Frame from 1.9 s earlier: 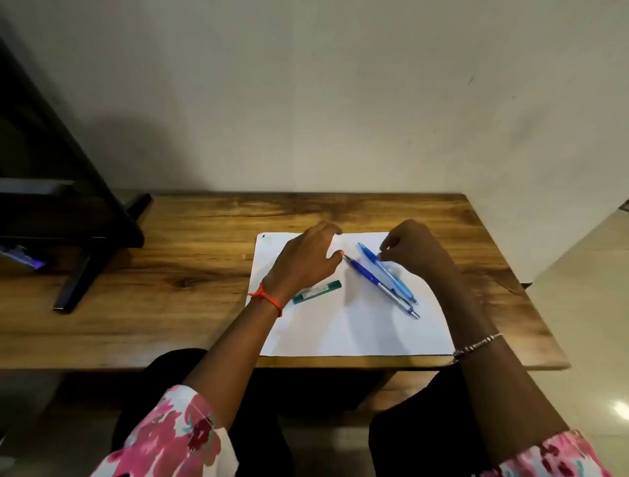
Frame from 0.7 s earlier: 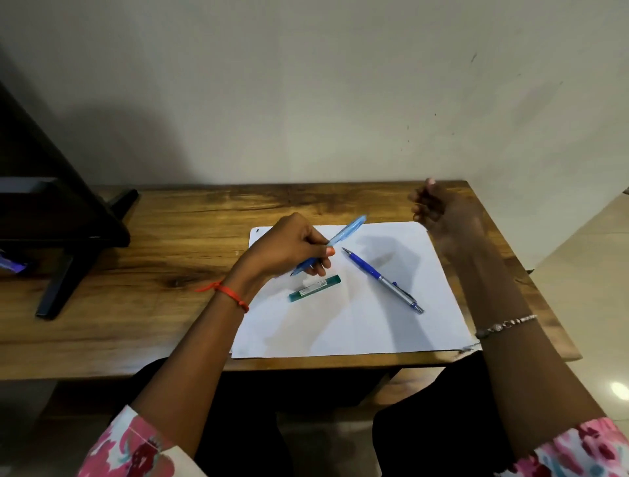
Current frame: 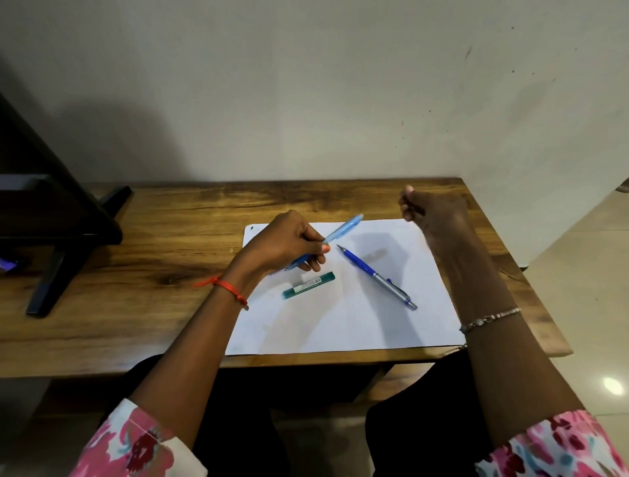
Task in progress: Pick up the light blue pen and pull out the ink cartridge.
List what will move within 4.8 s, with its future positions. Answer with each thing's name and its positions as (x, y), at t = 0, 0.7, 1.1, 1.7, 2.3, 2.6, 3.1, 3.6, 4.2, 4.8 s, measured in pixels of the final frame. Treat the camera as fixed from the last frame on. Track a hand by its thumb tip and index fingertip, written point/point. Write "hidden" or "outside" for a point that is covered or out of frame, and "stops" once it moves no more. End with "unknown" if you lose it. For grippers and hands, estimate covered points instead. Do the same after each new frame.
light blue mechanical pen: (325, 241) (326, 222) (327, 235) (326, 240) (332, 246) stops
small translucent blue pen cap: (375, 235) (393, 255) stops
tiny dark eraser plug: (361, 216) (384, 255) stops
blue lead refill case: hidden (291, 262) (291, 262) (291, 262) (299, 251) (306, 253) (307, 252) (317, 247) (322, 255) (318, 245)
small blue refill case lid: hidden (308, 253) (308, 253) (308, 253) (323, 235) (333, 228) (361, 225) (349, 238) (350, 246) (359, 237)
left hand: (325, 244)/(327, 249) (320, 227)/(321, 221) (323, 234)/(324, 225) (298, 234)/(300, 226) (314, 248)/(307, 243) (332, 236)/(330, 228) (333, 232)/(337, 229) (324, 227)/(326, 231) (325, 232)/(328, 234) (324, 228)/(329, 227)
right hand: (398, 196)/(396, 204) (397, 246)/(391, 243) (379, 229)/(375, 223) (366, 225)/(363, 223) (340, 226)/(341, 225) (337, 222)/(334, 226) (365, 217)/(359, 220) (340, 235)/(333, 234) (340, 243)/(332, 242) (339, 226)/(342, 234)

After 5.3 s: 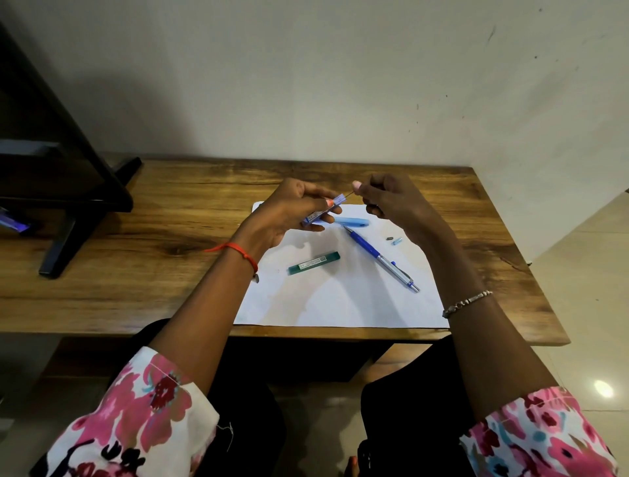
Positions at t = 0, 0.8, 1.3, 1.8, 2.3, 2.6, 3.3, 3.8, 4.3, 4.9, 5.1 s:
blue lead refill case: (323, 209) (319, 212) (316, 210) (315, 210) (319, 211) (320, 210) (323, 204) (323, 204) (326, 196) (334, 199) (334, 202)
small blue refill case lid: hidden hidden hidden hidden hidden hidden hidden (381, 179) (362, 186) (339, 194) (338, 198)
thin needle-like pencil lead: (349, 193) (346, 186) (345, 186) (345, 186) (344, 184) (344, 184) (369, 164) (348, 164) (337, 161) hidden hidden
left hand: (337, 199)/(341, 199) (344, 187)/(342, 193) (339, 183)/(340, 187) (338, 182)/(340, 186) (338, 180)/(342, 188) (337, 178)/(342, 186) (340, 171)/(347, 185) (336, 173)/(336, 185) (322, 174)/(327, 187) (330, 179)/(334, 191) (330, 180)/(334, 192)
right hand: (351, 183)/(361, 200) (350, 175)/(349, 188) (349, 179)/(349, 187) (349, 180)/(351, 185) (349, 178)/(348, 182) (350, 178)/(348, 180) (387, 154)/(385, 162) (372, 171)/(362, 165) (352, 184)/(345, 177) (343, 190)/(339, 177) (340, 192)/(336, 179)

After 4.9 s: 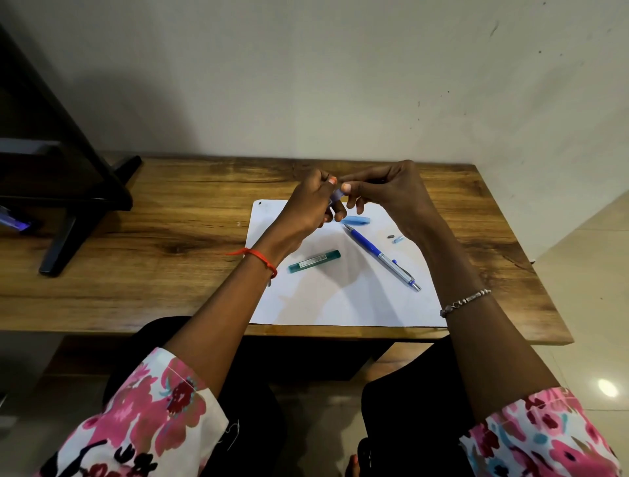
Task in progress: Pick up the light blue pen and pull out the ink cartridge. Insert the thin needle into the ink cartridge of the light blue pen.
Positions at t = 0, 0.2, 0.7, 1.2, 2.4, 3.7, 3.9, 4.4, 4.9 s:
light blue mechanical pen: (348, 219) (348, 219) (348, 219) (348, 219) (345, 182) stops
tiny dark eraser plug: (391, 236) (391, 236) (391, 236) (391, 236) (391, 236) (391, 236) (389, 235) (391, 236) (378, 154)
blue lead refill case: (334, 197) (334, 199) (304, 236) (312, 238) stops
small blue refill case lid: (339, 192) (338, 195) (320, 227) (327, 236) stops
thin needle-like pencil lead: hidden hidden hidden (346, 184) (397, 134) hidden hidden hidden hidden
left hand: (331, 176)/(334, 189) (331, 177)/(334, 190) (303, 172)/(307, 182) (339, 191)/(335, 192) (333, 190)/(335, 182) stops
right hand: (344, 187)/(339, 175) (341, 189)/(336, 176) (320, 225)/(322, 220) (357, 177)/(354, 181) (399, 134)/(416, 108) (388, 235)/(393, 222) (383, 238)/(389, 222) (386, 238)/(390, 222) (382, 156)/(378, 142)

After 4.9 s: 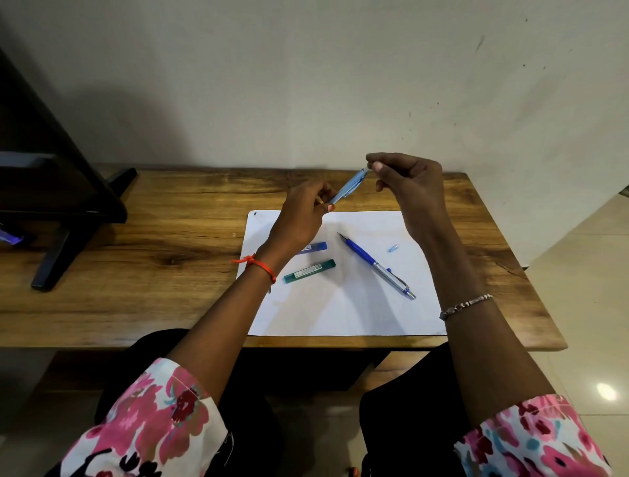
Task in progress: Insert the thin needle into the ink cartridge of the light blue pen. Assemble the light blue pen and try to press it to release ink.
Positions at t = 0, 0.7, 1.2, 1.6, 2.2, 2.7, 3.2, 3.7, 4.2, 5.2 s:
light blue mechanical pen: (337, 198) (336, 199) (334, 200) (335, 199) (337, 198) (335, 197) (338, 199) (338, 198) (343, 196) (409, 190)
small translucent blue pen cap: (393, 248) (393, 248) (393, 248) (393, 248) (393, 248) (387, 212) (379, 164) (377, 166) (374, 168) (448, 153)
left hand: (329, 202)/(331, 194) (331, 203)/(331, 194) (330, 202)/(331, 195) (328, 203)/(330, 194) (327, 203)/(332, 196) (326, 203)/(330, 195) (328, 204)/(332, 197) (328, 204)/(332, 198) (335, 202)/(337, 195) (356, 236)/(363, 238)
right hand: (374, 167)/(370, 154) (370, 168)/(365, 157) (369, 169)/(364, 157) (367, 172)/(366, 152) (373, 186)/(373, 166) (389, 238)/(386, 235) (385, 161)/(383, 153) (379, 165)/(379, 156) (373, 166)/(372, 169) (443, 143)/(429, 166)

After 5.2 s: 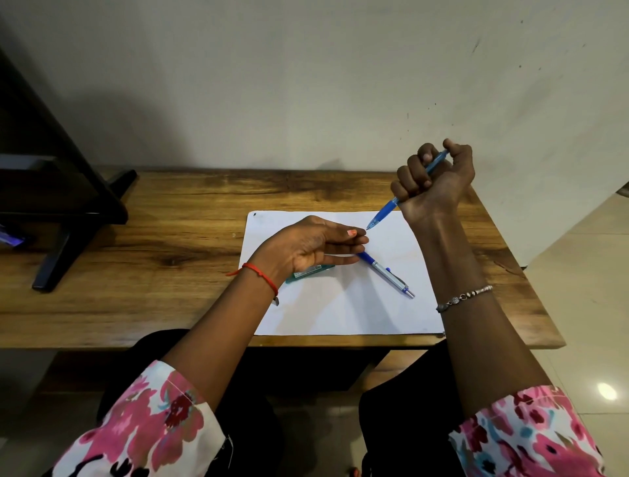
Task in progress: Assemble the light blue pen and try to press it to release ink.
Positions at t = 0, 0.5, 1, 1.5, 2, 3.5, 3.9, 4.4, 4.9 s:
small translucent blue pen cap: (445, 152) (441, 142) stops
left hand: (355, 235)/(363, 238) (358, 243)/(368, 244) (361, 249)/(372, 248) (364, 247)/(374, 245) (365, 247)/(375, 245) (368, 248)/(376, 246) stops
right hand: (441, 143)/(427, 166) (435, 137)/(417, 162) (435, 137)/(417, 160) (433, 135)/(414, 157) (436, 140)/(412, 158) (437, 140)/(415, 159) (437, 140)/(413, 159) (438, 140)/(417, 159) (438, 140)/(420, 161)

